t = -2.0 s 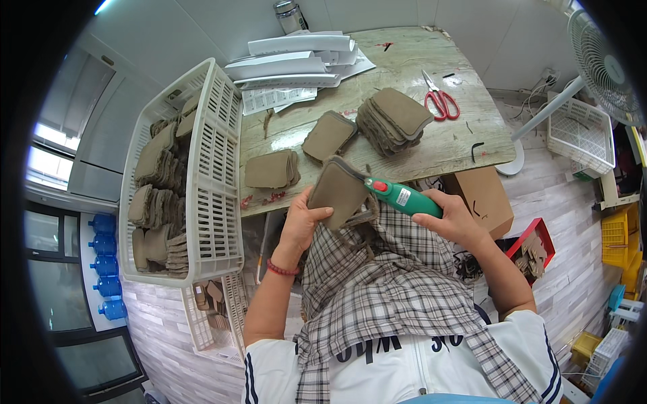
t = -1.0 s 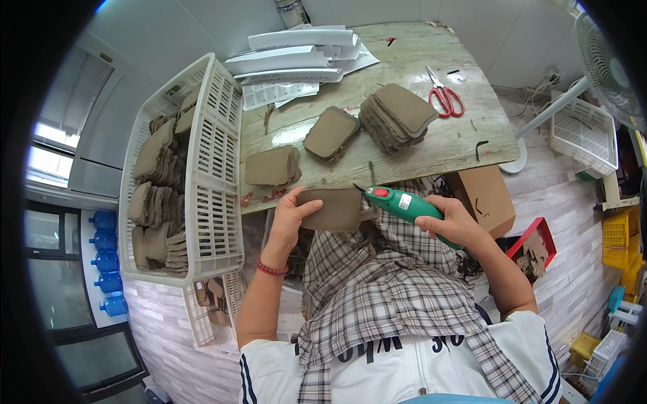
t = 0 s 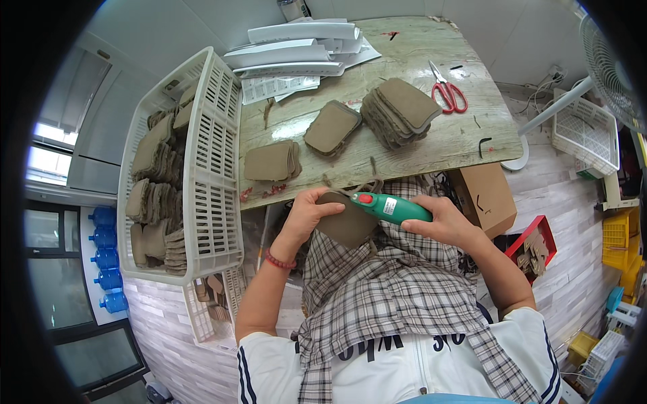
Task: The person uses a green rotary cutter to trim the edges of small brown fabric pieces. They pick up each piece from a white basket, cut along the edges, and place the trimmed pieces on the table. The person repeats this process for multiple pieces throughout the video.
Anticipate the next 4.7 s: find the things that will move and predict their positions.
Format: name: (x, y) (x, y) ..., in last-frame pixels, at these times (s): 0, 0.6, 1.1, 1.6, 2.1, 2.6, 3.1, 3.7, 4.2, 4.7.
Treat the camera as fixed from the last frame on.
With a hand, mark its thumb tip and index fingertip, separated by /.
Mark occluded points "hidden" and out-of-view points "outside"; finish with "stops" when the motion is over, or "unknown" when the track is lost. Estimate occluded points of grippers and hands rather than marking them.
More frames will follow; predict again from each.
green electric cutter: (392, 208) (400, 205) (390, 208) (376, 195) (404, 190) (409, 188) (401, 182) (404, 176) (407, 167) (420, 187)
brown fabric piece: (346, 219) (316, 209) (322, 211) (327, 205) (258, 164) stops
brown fabric piece: (333, 126) (333, 126) (333, 126) (333, 126) (333, 126) (326, 131) (307, 133) (333, 140) (351, 155) (345, 178)
left hand: (341, 207)/(343, 200) (306, 196)/(306, 190) (316, 197)/(315, 191) (315, 189)/(316, 182) (310, 140)/(292, 125) (329, 147)/(314, 144) (322, 146)/(309, 135) (348, 155)/(337, 144) (364, 173)/(352, 159) (343, 192)/(335, 170)
right hand: (406, 227)/(407, 209) (412, 224)/(413, 206) (402, 228)/(406, 207) (385, 215)/(390, 201) (411, 207)/(414, 204) (415, 206)/(418, 202) (405, 205)/(410, 193) (407, 199)/(413, 189) (411, 190)/(416, 180) (429, 209)/(434, 193)

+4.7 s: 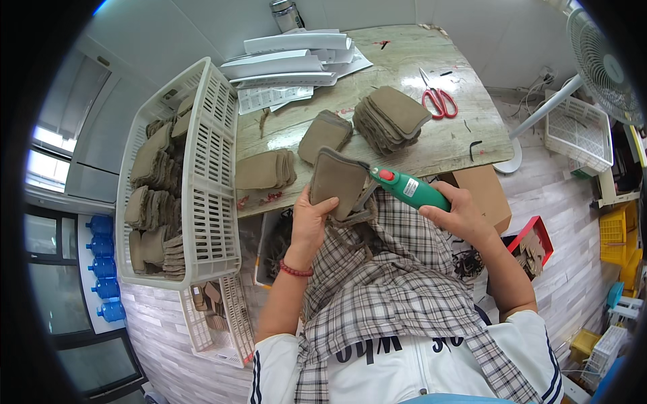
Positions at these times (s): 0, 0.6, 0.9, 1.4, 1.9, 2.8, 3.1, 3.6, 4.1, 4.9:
green electric cutter: (411, 191) (402, 201) (397, 198) (404, 205) (397, 215) (373, 218) (387, 207) (403, 205) (399, 193) (398, 186)
brown fabric piece: (339, 184) (342, 195) (347, 202) (333, 212) (325, 214) (341, 243) (245, 176) (253, 170) stops
brown fabric piece: (325, 136) (325, 136) (325, 136) (325, 136) (325, 136) (325, 136) (325, 136) (325, 136) (319, 146) (334, 146)
left hand: (337, 198)/(329, 177) (336, 212)/(329, 187) (343, 218)/(338, 191) (324, 213)/(322, 197) (316, 203)/(316, 197) (339, 232)/(345, 221) (238, 169)/(236, 163) (325, 151)/(305, 138) (321, 160)/(308, 153) (337, 159)/(326, 149)
right hand: (421, 211)/(425, 196) (411, 222)/(416, 202) (406, 218)/(411, 204) (415, 222)/(417, 216) (411, 234)/(411, 220) (388, 235)/(388, 220) (397, 224)/(398, 216) (409, 221)/(412, 219) (402, 210)/(407, 205) (403, 206)/(406, 203)

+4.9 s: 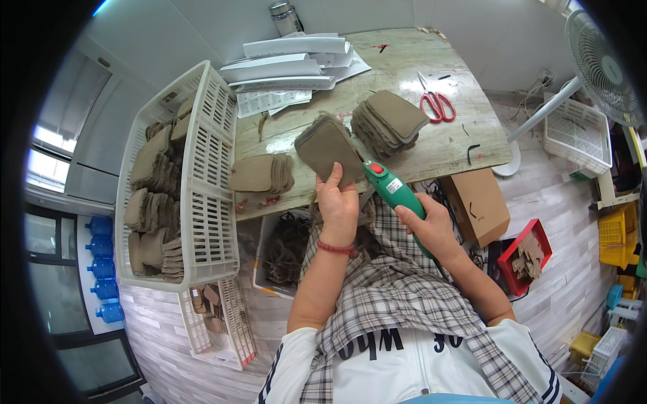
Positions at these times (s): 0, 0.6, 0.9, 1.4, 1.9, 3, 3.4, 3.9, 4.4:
green electric cutter: (395, 190) (399, 179) (402, 180) (412, 199) (402, 201) (396, 220) (389, 220) (365, 213) (394, 206)
brown fabric piece: (330, 151) (349, 165) (348, 178) (344, 187) (352, 205) (329, 221) (338, 226) (329, 237) (245, 176)
left hand: (335, 163)/(324, 153) (355, 176)/(345, 163) (351, 188)/(341, 174) (336, 198)/(332, 180) (347, 214)/(346, 195) (324, 210)/(322, 202) (335, 217)/(333, 210) (322, 223)/(324, 209) (294, 149)/(286, 129)
right hand: (400, 210)/(403, 207) (402, 199)/(407, 194) (408, 201)/(411, 196) (421, 220)/(425, 208) (410, 221)/(414, 210) (409, 236)/(411, 224) (403, 237)/(404, 223) (380, 230)/(379, 216) (399, 222)/(403, 222)

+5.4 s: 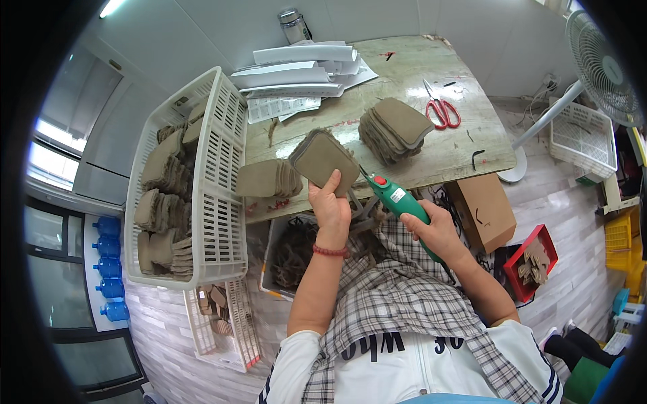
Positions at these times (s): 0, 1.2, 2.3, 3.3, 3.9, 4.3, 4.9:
green electric cutter: (399, 200) (407, 190) (406, 211) (404, 226) (400, 232) (395, 232) (387, 230)
brown fabric piece: (325, 162) (356, 190) (357, 216) (330, 226) (332, 233) (343, 237) (351, 249)
left hand: (338, 170)/(322, 158) (368, 203)/(357, 184) (352, 231)/(358, 202) (326, 216)/(323, 209) (327, 221)/(326, 214) (342, 226)/(340, 221) (350, 238)/(349, 226)
right hand: (404, 218)/(409, 215) (412, 209)/(415, 204) (413, 231)/(419, 215) (414, 242)/(415, 232) (411, 248)/(413, 233) (408, 249)/(409, 230) (399, 246)/(400, 229)

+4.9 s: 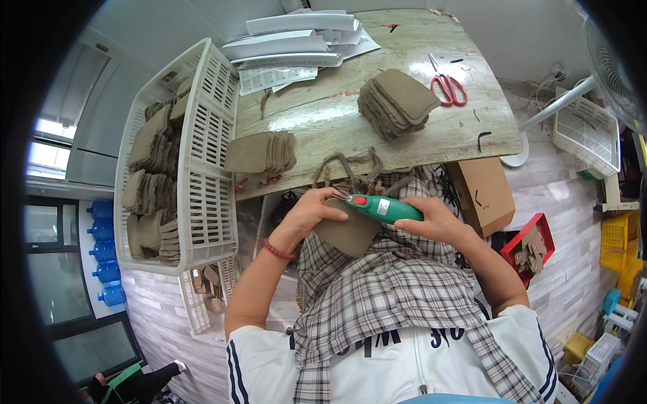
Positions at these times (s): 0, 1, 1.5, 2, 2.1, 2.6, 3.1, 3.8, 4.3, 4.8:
green electric cutter: (386, 209) (392, 198) (406, 196) (406, 195) (403, 194) (369, 144) (333, 119) (345, 127) (388, 154) (396, 161)
brown fabric piece: (347, 228) (282, 187) (252, 159) hidden hidden hidden hidden hidden hidden hidden
small stack of brown fabric pieces: (264, 154) (264, 154) (264, 154) (271, 155) (271, 155) (280, 135) (283, 145) (272, 144) (129, 190) (163, 201)
left hand: (346, 216)/(345, 203) (272, 174)/(275, 165) (251, 162)/(256, 123) (274, 166)/(279, 126) (277, 165)/(279, 123) (290, 149)/(282, 111) (301, 159)/(277, 113) (294, 140)/(276, 116) (160, 185)/(138, 156) (178, 197)/(178, 172)
right hand: (398, 227)/(399, 209) (400, 216)/(401, 206) (414, 212)/(417, 210) (412, 212)/(416, 210) (411, 212)/(415, 209) (372, 161)/(386, 159) (329, 137)/(350, 134) (347, 138)/(363, 139) (395, 172)/(400, 165) (403, 180)/(410, 175)

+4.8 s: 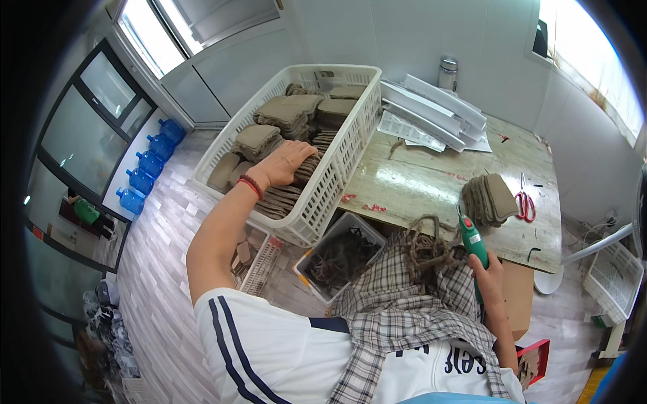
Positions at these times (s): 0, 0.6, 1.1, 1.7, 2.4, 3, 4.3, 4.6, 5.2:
green electric cutter: (473, 241) (471, 244) (472, 245) (468, 248) (469, 248) (470, 252) (488, 269) (489, 261) (481, 252)
tall stack of brown fabric pieces: (489, 200) (489, 200) (489, 200) (489, 200) (489, 200) (489, 200) (476, 198) stops
brown fabric piece: hidden hidden hidden hidden hidden hidden (451, 188) (447, 191) (437, 186)
left hand: (299, 171)/(315, 153) (297, 171)/(315, 148) (315, 167)/(314, 156) (310, 151)/(307, 155) (305, 153)/(297, 157) (298, 150)/(291, 147) (446, 194)/(438, 176) (438, 194)/(428, 185) (445, 199)/(434, 182)
right hand: (472, 256)/(477, 256) (469, 258)/(473, 260) (470, 259)/(474, 259) (466, 261)/(470, 259) (467, 261)/(471, 260) (467, 265)/(473, 262) (483, 283)/(491, 279) (485, 275)/(493, 269) (478, 268)/(482, 264)

